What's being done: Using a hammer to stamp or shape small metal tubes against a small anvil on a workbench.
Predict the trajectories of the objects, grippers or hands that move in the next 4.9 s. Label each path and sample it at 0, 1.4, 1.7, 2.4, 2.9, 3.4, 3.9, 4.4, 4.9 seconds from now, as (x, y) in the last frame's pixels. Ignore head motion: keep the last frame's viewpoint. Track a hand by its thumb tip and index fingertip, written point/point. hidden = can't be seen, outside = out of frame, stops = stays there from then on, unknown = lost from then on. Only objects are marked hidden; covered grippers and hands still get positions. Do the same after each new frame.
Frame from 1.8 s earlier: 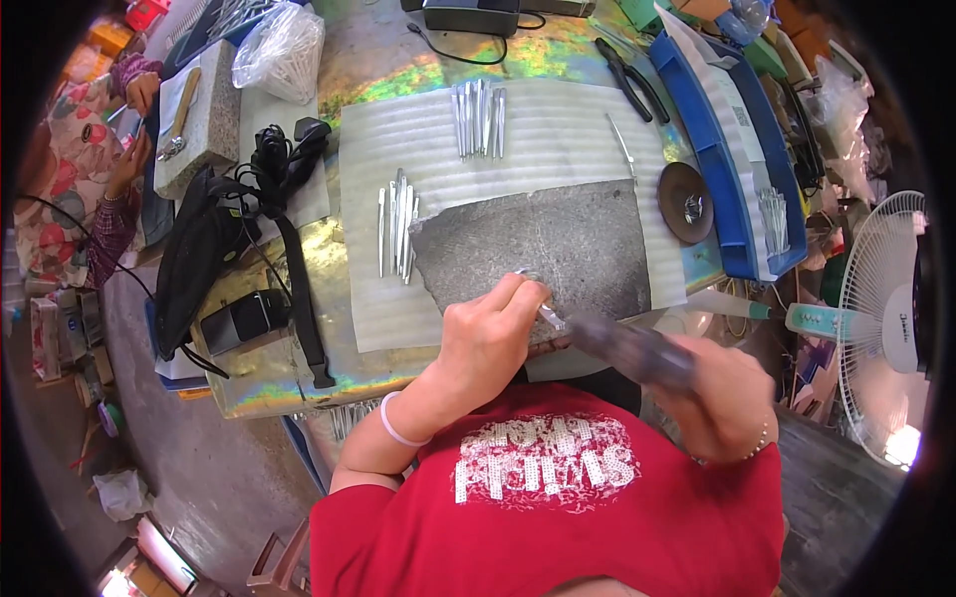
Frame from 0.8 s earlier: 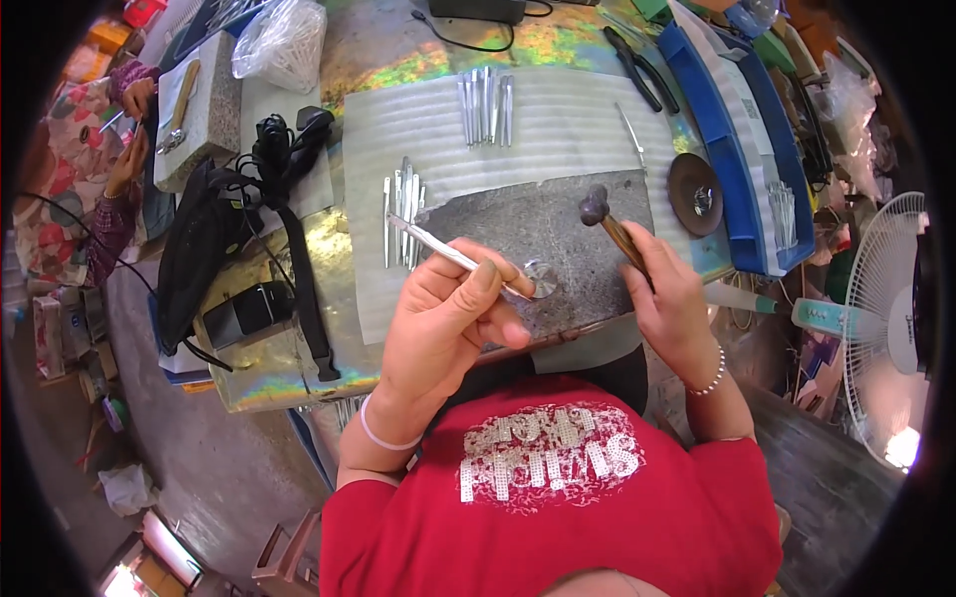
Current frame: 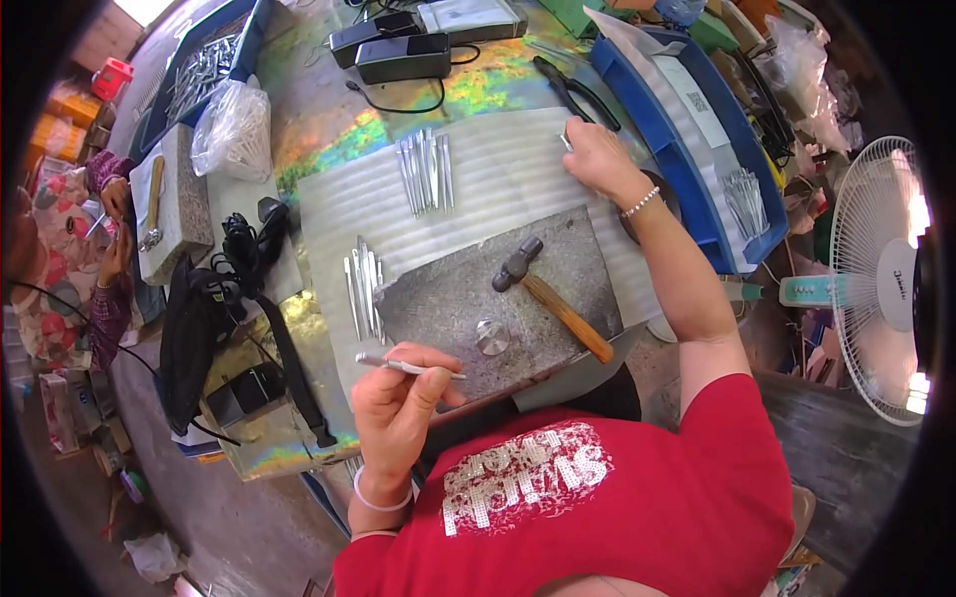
ball-peen hammer with wooden handle: (550, 300) (550, 300) (550, 300) (550, 300) (550, 300) (550, 300) (550, 300) (558, 300) (568, 319)
slim silver metal tube: (409, 367) (511, 357) (510, 357) (505, 387) (510, 383) (439, 384) (420, 356) (440, 342) (443, 345)
slim silver metal tube: (568, 145) (515, 358) (516, 357) (513, 376) (520, 376) (589, 166) (565, 162) stops
left hand: (442, 372)/(446, 355) (504, 379)/(500, 367) (506, 382)/(498, 373) (511, 363)/(504, 362) (518, 356)/(511, 356) (462, 383)/(444, 371) (467, 365)/(467, 356) (473, 343)/(474, 335) (472, 340)/(476, 338)
right hand: (571, 150)/(577, 141) (508, 374)/(509, 353) (508, 375)/(509, 356) (504, 319)/(518, 334) (512, 311)/(522, 327) (563, 119)/(573, 124) (569, 313)/(568, 274) (579, 326)/(568, 288) (576, 343)/(571, 306)

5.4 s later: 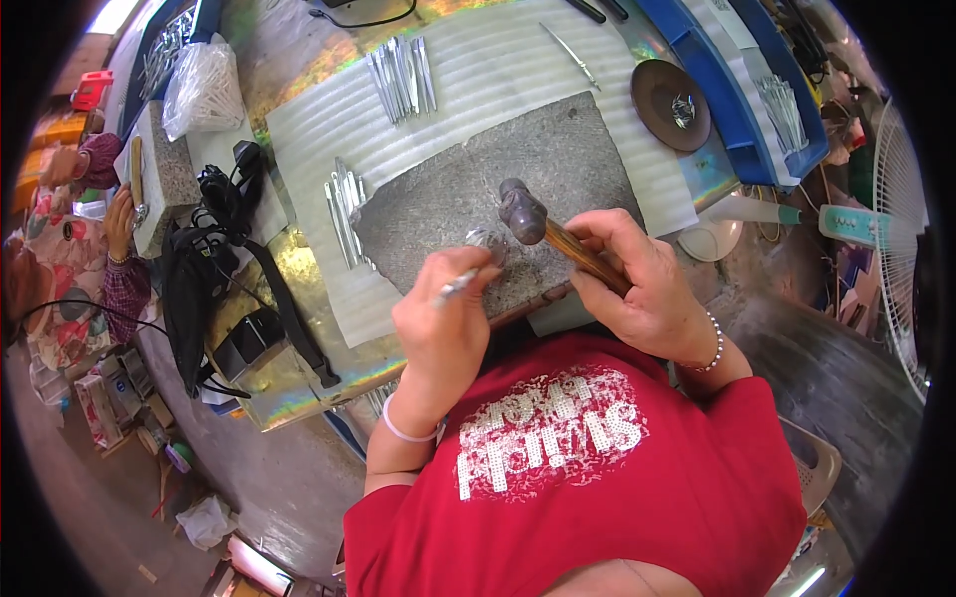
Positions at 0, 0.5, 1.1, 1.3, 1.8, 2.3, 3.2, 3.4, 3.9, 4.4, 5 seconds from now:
ball-peen hammer with wooden handle: (569, 246) (496, 327) (567, 348) (536, 358) (592, 300) (535, 173) (529, 177) stops
slim silver metal tube: (462, 281) (484, 274) (509, 268) (505, 264) (468, 260) (371, 244) (462, 247) (510, 242) (511, 275) (520, 267) (514, 296)
slim silver metal tube: (569, 55) (569, 55) (569, 55) (569, 55) (569, 55) (569, 55) (626, 137) (562, 254) (529, 272) (538, 264) (531, 287)
left hand: (479, 267)/(483, 254) (504, 283)/(507, 260) (506, 275)/(496, 265) (502, 273)/(494, 264) (492, 275)/(489, 263) (403, 249)/(418, 237) (474, 269)/(485, 233) (512, 275)/(510, 231) (510, 302)/(499, 284) (524, 307)/(511, 291) (527, 264)/(512, 268)
right hand: (580, 279)/(571, 230) (523, 338)/(504, 282) (630, 354)/(593, 287) (629, 409)/(608, 339) (641, 323)/(616, 245) (582, 201)/(566, 153) (608, 114)/(607, 109) (567, 250)/(544, 241) (514, 288)/(501, 263) (511, 283)/(523, 268) (502, 207)/(519, 225)

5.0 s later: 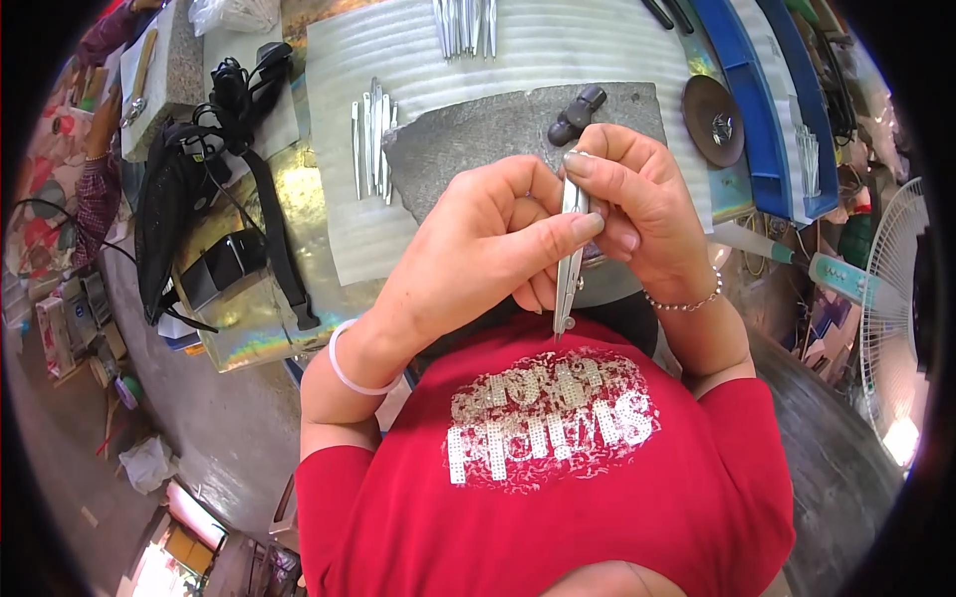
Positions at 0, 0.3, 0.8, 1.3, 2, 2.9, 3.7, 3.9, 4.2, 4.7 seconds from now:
ball-peen hammer with wooden handle: (583, 125) (583, 125) (583, 125) (583, 125) (583, 125) (639, 199) (619, 224) (670, 269) (678, 300) (783, 313)
slim silver metal tube: (566, 254) (576, 259) (609, 278) (551, 240) (439, 216) (460, 207) (553, 238) (559, 235) (558, 231) (526, 223)
slim silver metal tube: (577, 251) (588, 255) (619, 275) (679, 171) (640, 50) stops
left hand: (591, 222)/(567, 225) (609, 224)/(572, 229) (651, 254)/(605, 253) (564, 255)/(552, 220) (484, 238)/(476, 224) (508, 211)/(505, 202) (526, 240)/(543, 218) (528, 237)/(542, 217) (528, 232)/(542, 217) (531, 236)/(537, 226)
right hand: (576, 159)/(585, 182) (597, 161)/(599, 177) (649, 188)/(645, 208) (715, 88)/(701, 108) (629, 184)/(636, 137) (635, 239)/(635, 197) (598, 285)/(597, 201) (674, 315)/(673, 244) (686, 335)/(684, 267) (724, 351)/(748, 288)

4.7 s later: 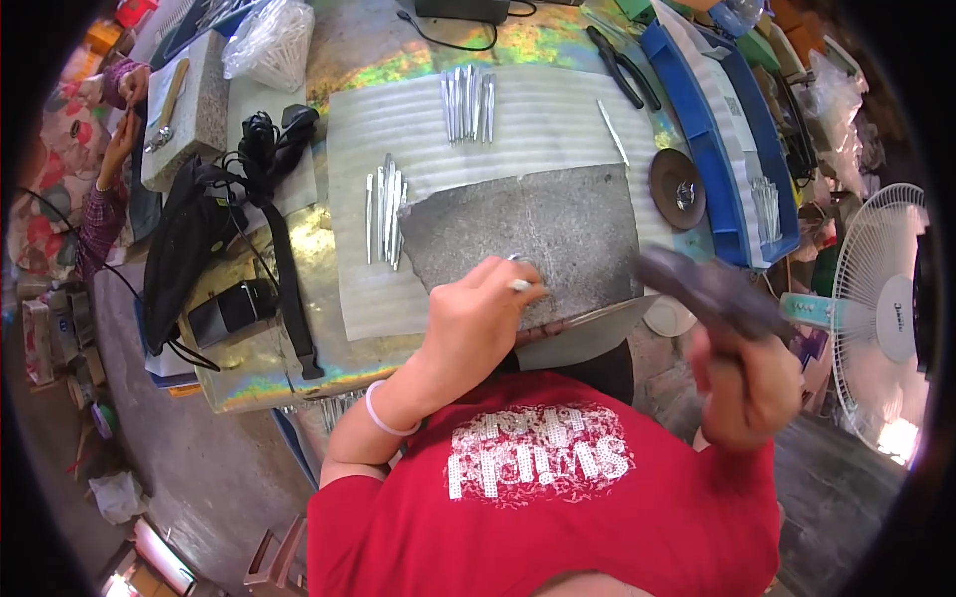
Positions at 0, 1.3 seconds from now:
ball-peen hammer with wooden handle: (720, 321) (598, 233)
slim silver metal tube: (518, 284) (540, 333)
left hand: (522, 294)/(528, 285) (539, 368)/(526, 353)
right hand: (684, 367)/(695, 312) (540, 320)/(537, 315)

